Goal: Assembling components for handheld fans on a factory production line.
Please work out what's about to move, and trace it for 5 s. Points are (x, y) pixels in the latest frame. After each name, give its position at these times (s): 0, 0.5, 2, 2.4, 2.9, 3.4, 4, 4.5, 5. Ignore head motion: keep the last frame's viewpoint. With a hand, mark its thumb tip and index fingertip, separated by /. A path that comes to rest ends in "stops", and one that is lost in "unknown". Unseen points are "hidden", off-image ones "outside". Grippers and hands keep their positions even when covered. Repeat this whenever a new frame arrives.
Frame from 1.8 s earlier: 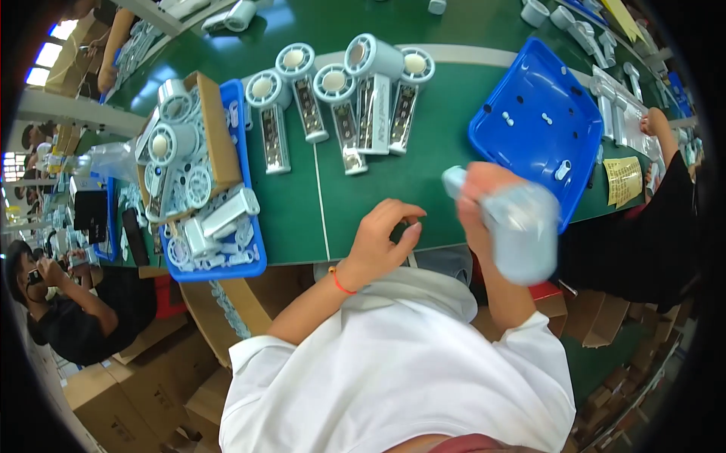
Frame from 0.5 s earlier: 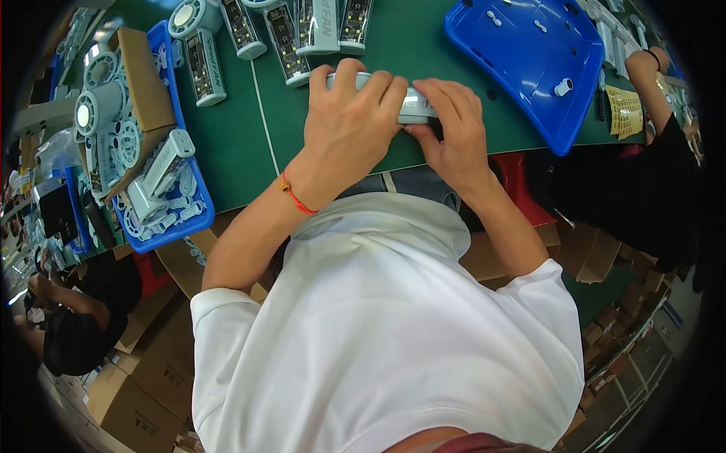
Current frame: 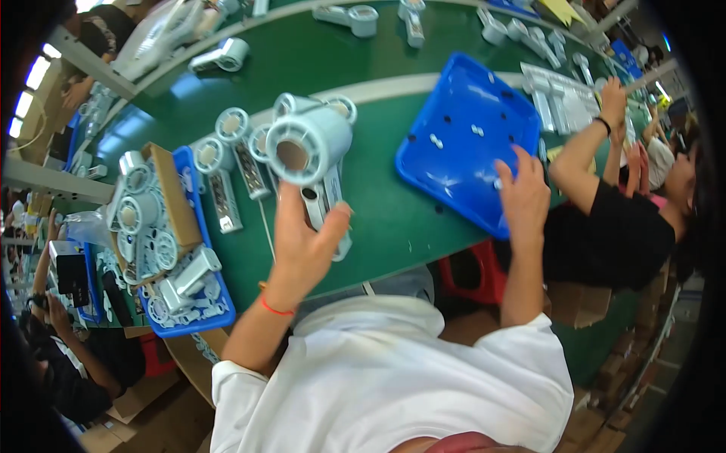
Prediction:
light blue handheld fan: (318, 176) (305, 47) hidden hidden hidden hidden hidden hidden hidden
light blue handheld fan: (221, 57) (221, 57) (371, 204) (376, 207) (379, 205) (396, 215) (399, 215) (365, 240) (366, 241)
small light blue switch cover: (498, 182) (490, 182) (382, 234) (382, 238) (379, 233) hidden hidden hidden hidden
left hand: (344, 203)/(326, 171) (294, 34)/(282, 36) (393, 255)/(354, 199) (391, 257)/(356, 203) (380, 247)/(359, 205) (386, 256)/(369, 209) (386, 294)/(392, 291) (367, 264)/(358, 236) (367, 265)/(354, 230)
right hand: (495, 171)/(504, 159) (489, 194)/(488, 176) (388, 235)/(388, 218) (383, 236)/(390, 224) (378, 232)/(381, 213) (379, 241)/(376, 206) (362, 230)/(362, 212) (382, 258)/(368, 225) (380, 254)/(372, 224)

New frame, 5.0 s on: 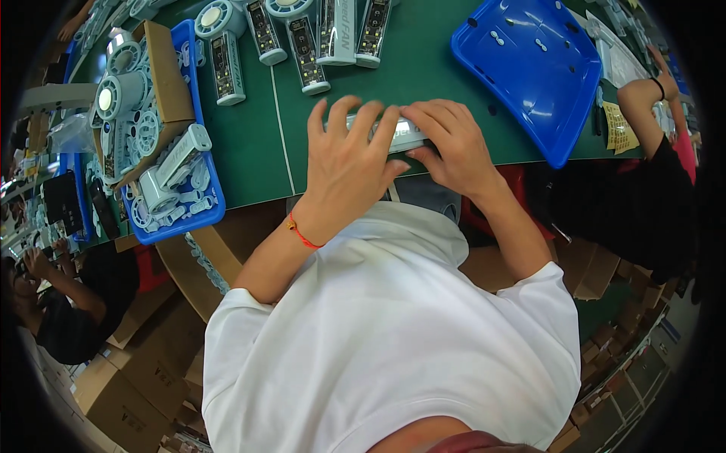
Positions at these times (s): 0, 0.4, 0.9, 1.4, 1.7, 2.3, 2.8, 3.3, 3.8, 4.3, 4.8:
light blue handheld fan: (397, 133) (372, 64) outside outside outside outside hidden hidden hidden hidden hidden
light blue handheld fan with open handle: outside outside outside outside outside (416, 19) (424, 35) (424, 35) hidden hidden hidden
blue plastic tray: (530, 68) (530, 68) (530, 68) (530, 68) (530, 68) (524, 79) (514, 139) (527, 268) (455, 348) (442, 304) (446, 308)
left hand: (397, 159)/(389, 109) (402, 103)/(382, 75) outside outside outside (436, 71)/(421, 38) (444, 151)/(425, 140) (459, 278)/(463, 251) (432, 289)/(430, 281) (457, 247)/(461, 237) (458, 262)/(468, 254)
right hand: (412, 150)/(410, 109) (402, 149)/(404, 91) (427, 149)/(417, 144) (432, 145)/(423, 139) (437, 142)/(432, 129) (487, 154)/(494, 127) (460, 262)/(465, 251) (460, 351)/(457, 340) (403, 349)/(395, 353) (405, 304)/(397, 306) (411, 272)/(401, 266)

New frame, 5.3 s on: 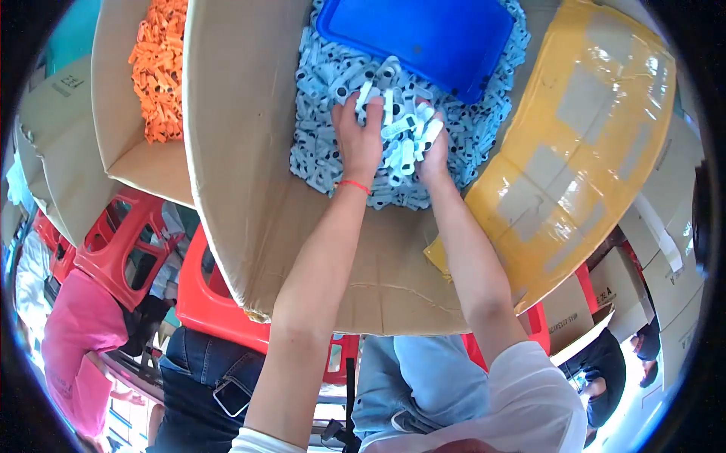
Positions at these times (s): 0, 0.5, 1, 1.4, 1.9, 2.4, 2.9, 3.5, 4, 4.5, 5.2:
blue plastic tray: (417, 34) (417, 34) (417, 34) (417, 34) (417, 34) (417, 34) (417, 34) (404, 66) (387, 118) (389, 133) (385, 123)
handful of light blue plastic covers: (397, 127) (417, 28) hidden hidden hidden hidden hidden hidden hidden hidden hidden
handful of light blue plastic covers: hidden hidden (377, 154) (433, 60) hidden hidden hidden hidden hidden hidden hidden
handful of light blue plastic covers: hidden hidden hidden hidden hidden (384, 147) (426, 33) hidden hidden hidden hidden
left hand: (379, 96)/(359, 89) (339, 84)/(312, 76) (369, 129)/(348, 125) (421, 34)/(388, 17) (345, 137)/(315, 124) (380, 125)/(362, 120) (375, 10)/outside (337, 135)/(332, 143) (321, 185)/(315, 192) (370, 205)/(360, 197) (399, 198)/(394, 190)
right hand: (436, 107)/(415, 97) (444, 89)/(451, 83) (389, 134)/(389, 130) (442, 51)/(426, 47) (393, 140)/(414, 122) (400, 127)/(395, 121) (470, 45)/(481, 46) (495, 89)/(491, 90) (483, 109)/(474, 104) (488, 85)/(487, 84) (483, 40)/(485, 33)

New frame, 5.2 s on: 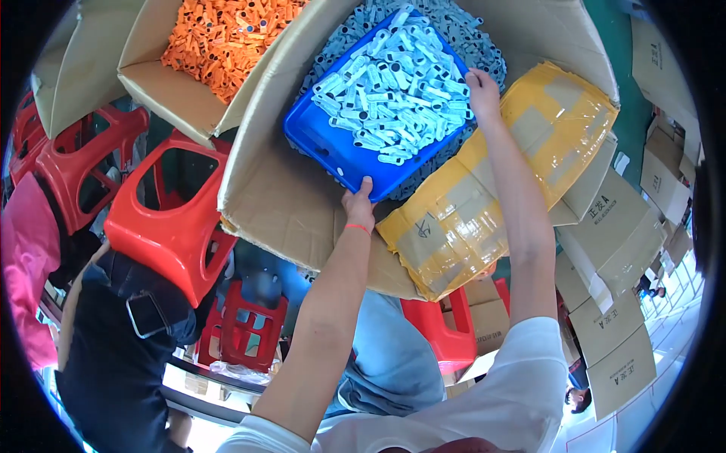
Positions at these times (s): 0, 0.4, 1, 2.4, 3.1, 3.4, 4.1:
light blue handheld fan: hidden hidden outside hidden (387, 406) (375, 401) (358, 399)
blue plastic tray: (381, 104) (384, 108) (340, 411) (263, 420) stops
small light blue switch cover: hidden hidden hidden hidden (291, 434) (363, 416) (366, 415)
left hand: (367, 175)/(362, 171) (364, 196)/(368, 194) (370, 409)/(355, 404) (269, 437)/(265, 429) (395, 420)/(382, 410) (383, 414)/(376, 408) (371, 414)/(366, 411)
right hand: (466, 72)/(468, 69) (508, 69)/(503, 62) (476, 285)/(433, 254) (250, 404)/(254, 406) (290, 440)/(285, 438) (368, 417)/(361, 415) (368, 418)/(358, 415)

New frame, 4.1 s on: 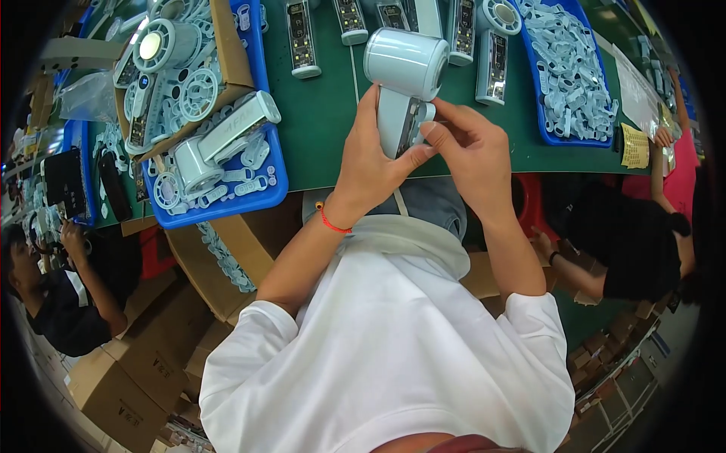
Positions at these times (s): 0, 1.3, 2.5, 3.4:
light blue handheld fan: (402, 93) (409, 93) (428, 105) (381, 128)
small light blue switch cover: (423, 120) (421, 121) (421, 136) hidden
left hand: (435, 153)/(382, 82) (423, 142)/(388, 90) (426, 153)/(416, 113) (437, 190)/(445, 170)
right hand: (427, 128)/(430, 102) (415, 126)/(429, 116) (431, 126)/(407, 97) (410, 146)/(402, 94)

